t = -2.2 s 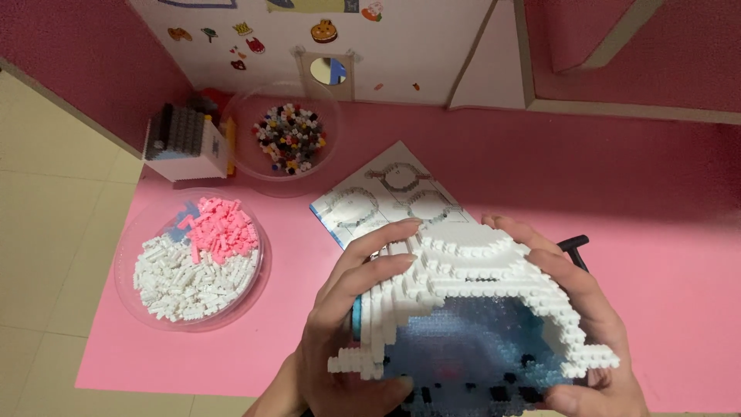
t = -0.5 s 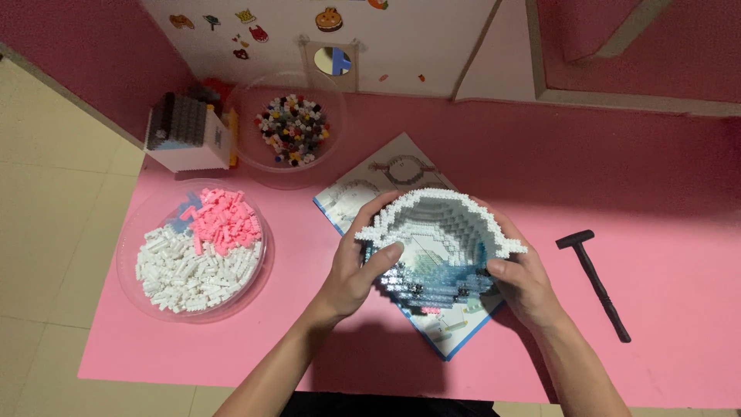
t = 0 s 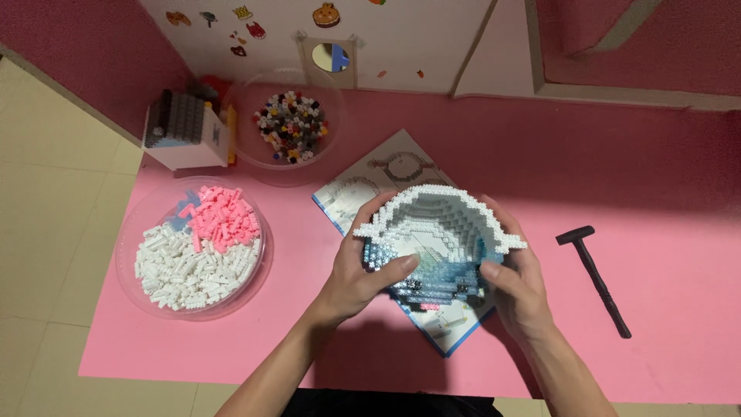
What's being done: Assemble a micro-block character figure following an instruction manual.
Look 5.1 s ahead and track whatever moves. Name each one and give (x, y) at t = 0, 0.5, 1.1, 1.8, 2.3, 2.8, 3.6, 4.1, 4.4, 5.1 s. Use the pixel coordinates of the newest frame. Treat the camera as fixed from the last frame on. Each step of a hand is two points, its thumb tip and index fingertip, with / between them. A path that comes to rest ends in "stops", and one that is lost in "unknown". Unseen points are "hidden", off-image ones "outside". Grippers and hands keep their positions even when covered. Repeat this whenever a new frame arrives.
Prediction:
left hand: (412, 263)/(398, 198) (415, 268)/(393, 193) (418, 274)/(388, 195) (431, 293)/(384, 202) (423, 283)/(386, 205) (396, 255)/(392, 210) (376, 225)/(390, 204) (378, 220)/(389, 202) (395, 203)/(398, 198) (411, 210)/(404, 210)
right hand: (482, 267)/(480, 207) (471, 271)/(480, 211) (459, 285)/(487, 228) (444, 292)/(480, 244) (483, 273)/(485, 230) (505, 261)/(488, 227) (502, 249)/(486, 224) (493, 224)/(482, 208) (492, 221)/(481, 211) (475, 212)/(475, 198)

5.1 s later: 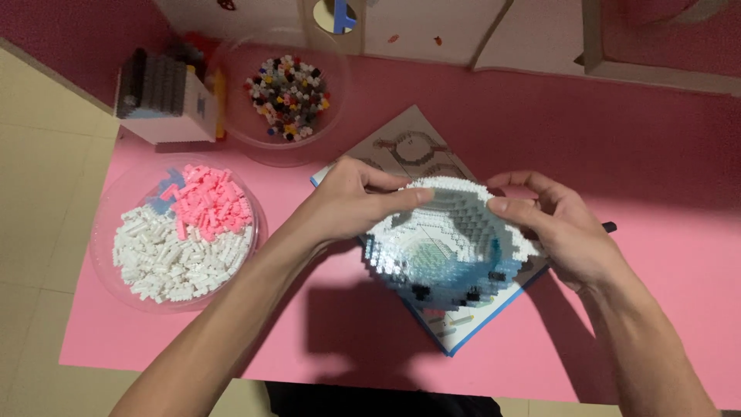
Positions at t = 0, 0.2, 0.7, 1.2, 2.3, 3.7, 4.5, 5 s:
white and blue micro-block figure: (446, 243) (449, 243) (446, 250) (441, 250) (461, 304) (472, 265) stops
left hand: (425, 198)/(415, 196) (426, 197)/(420, 194) (431, 199)/(424, 194) (434, 191)/(421, 195) (453, 344)/(446, 234) (467, 329)/(457, 205) (456, 331)/(459, 219) (461, 329)/(463, 225)
right hand: (493, 202)/(491, 185) (492, 202)/(497, 182) (488, 207)/(499, 183) (476, 202)/(486, 179) (501, 309)/(486, 233) (508, 337)/(519, 226) (514, 333)/(512, 220) (511, 327)/(510, 227)

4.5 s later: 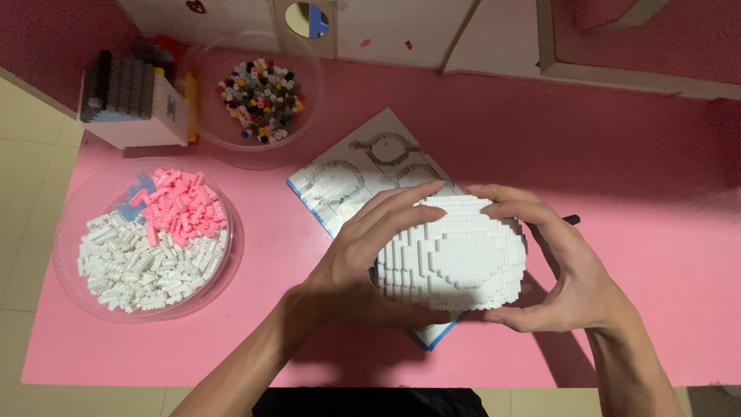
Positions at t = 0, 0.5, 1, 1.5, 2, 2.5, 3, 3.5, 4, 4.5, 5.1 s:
white and blue micro-block figure: (452, 253) (451, 256) (452, 257) (451, 266) (452, 252) (446, 247) (454, 232) (448, 252) (434, 240) (431, 254) (444, 242)
small black hammer: (571, 220) (571, 220) (571, 220) (571, 220) (571, 220) (571, 220) (571, 220) (571, 220) (571, 220) (574, 242) (577, 258)
left hand: (438, 321)/(440, 214) (443, 319)/(444, 220) (441, 325)/(444, 215) (437, 333)/(444, 218) (442, 317)/(437, 207) (437, 309)/(427, 224) (455, 282)/(432, 199) (467, 197)/(434, 187) (406, 193)/(399, 140) (401, 331)/(377, 180) (411, 319)/(423, 261)
right hand: (491, 319)/(487, 214) (489, 314)/(485, 220) (493, 315)/(492, 218) (496, 330)/(493, 234) (497, 313)/(505, 224) (488, 303)/(504, 231) (498, 277)/(512, 211) (511, 218)/(494, 231) (564, 155)/(530, 192) (487, 138)/(496, 196) (586, 282)/(604, 286)

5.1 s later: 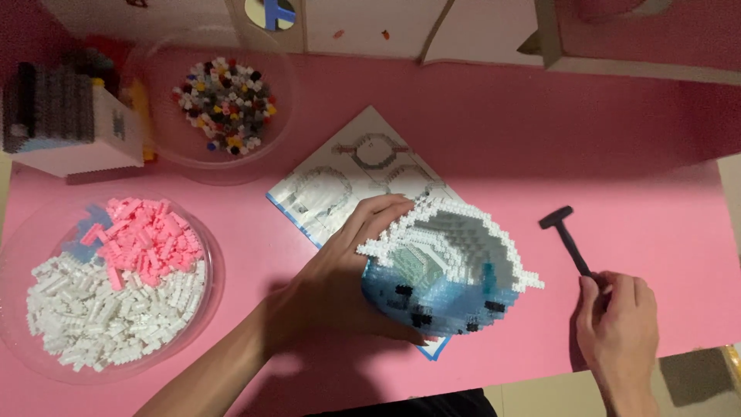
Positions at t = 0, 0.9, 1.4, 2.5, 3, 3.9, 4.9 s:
small black hammer: (577, 255) (629, 279) (545, 260) (525, 244) (555, 247) (513, 240) (618, 210)
left hand: (415, 350)/(422, 285) (420, 341)/(395, 245) (419, 342)/(397, 250) (416, 341)/(407, 205) stops
right hand: (585, 278)/(603, 280) (615, 328)/(613, 324) (603, 315)/(606, 308) (558, 291)/(563, 281) (559, 301)/(565, 295) (573, 296)/(578, 281) (637, 276)/(625, 274)

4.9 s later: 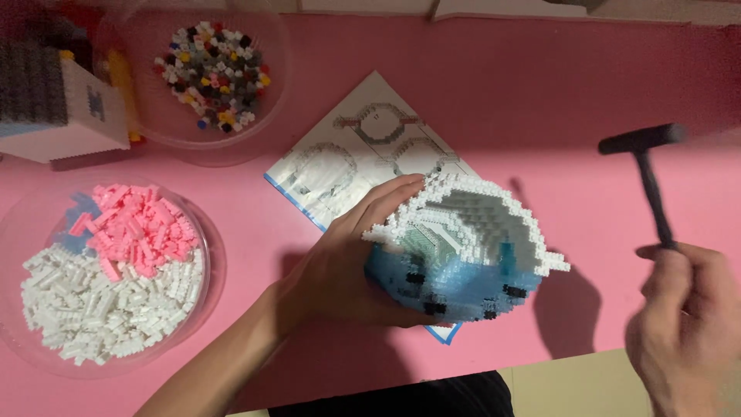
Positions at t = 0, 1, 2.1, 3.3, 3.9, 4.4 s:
white and blue micro-block figure: (457, 246) (478, 251) (479, 280) (495, 278) (467, 200) (483, 177)
small black hammer: (652, 185) (646, 219) stops
left hand: (432, 328)/(419, 181) (435, 296)/(456, 303) (416, 330)/(430, 347) (402, 283)/(410, 307) (513, 294)/(393, 147) (526, 279)/(363, 147)
right hand: (667, 256)/(652, 254) (551, 293)/(549, 192) (586, 345)/(516, 170) (590, 351)/(566, 184) (516, 100)/(445, 92) (484, 63)/(480, 77)

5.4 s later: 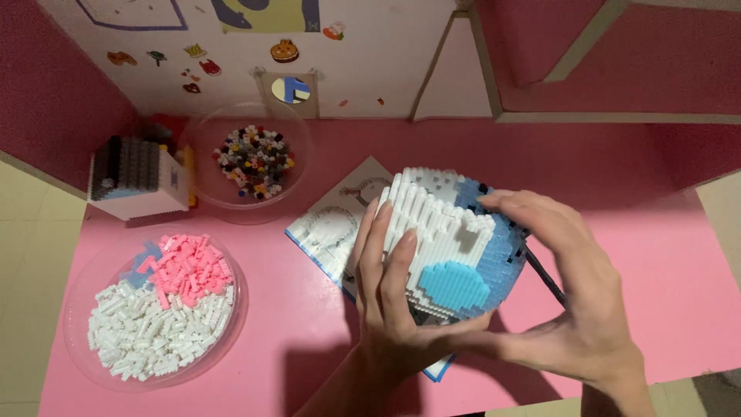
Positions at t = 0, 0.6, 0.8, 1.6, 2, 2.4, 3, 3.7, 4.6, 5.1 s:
white and blue micro-block figure: (452, 247) (447, 245) (451, 245) (443, 254) (450, 255) (453, 253) (450, 254) (434, 236) stops
small black hammer: (544, 276) (544, 276) (544, 276) (544, 276) (544, 276) (544, 276) (532, 281) (550, 349) (517, 332) (557, 343)
left hand: (486, 288)/(407, 235) (475, 286)/(408, 233) (479, 285)/(409, 233) (477, 291)/(410, 237) (470, 313)/(412, 245) (447, 337)/(425, 233) (448, 322)/(412, 207) (427, 313)/(385, 201) stops
right hand: (458, 328)/(503, 204) (434, 320)/(490, 207) (443, 318)/(495, 211) (444, 305)/(481, 225) (449, 311)/(486, 239) (485, 307)/(480, 289) (542, 312)/(559, 298) (591, 402)/(594, 388) (576, 389)/(584, 377) (580, 388)/(590, 377)

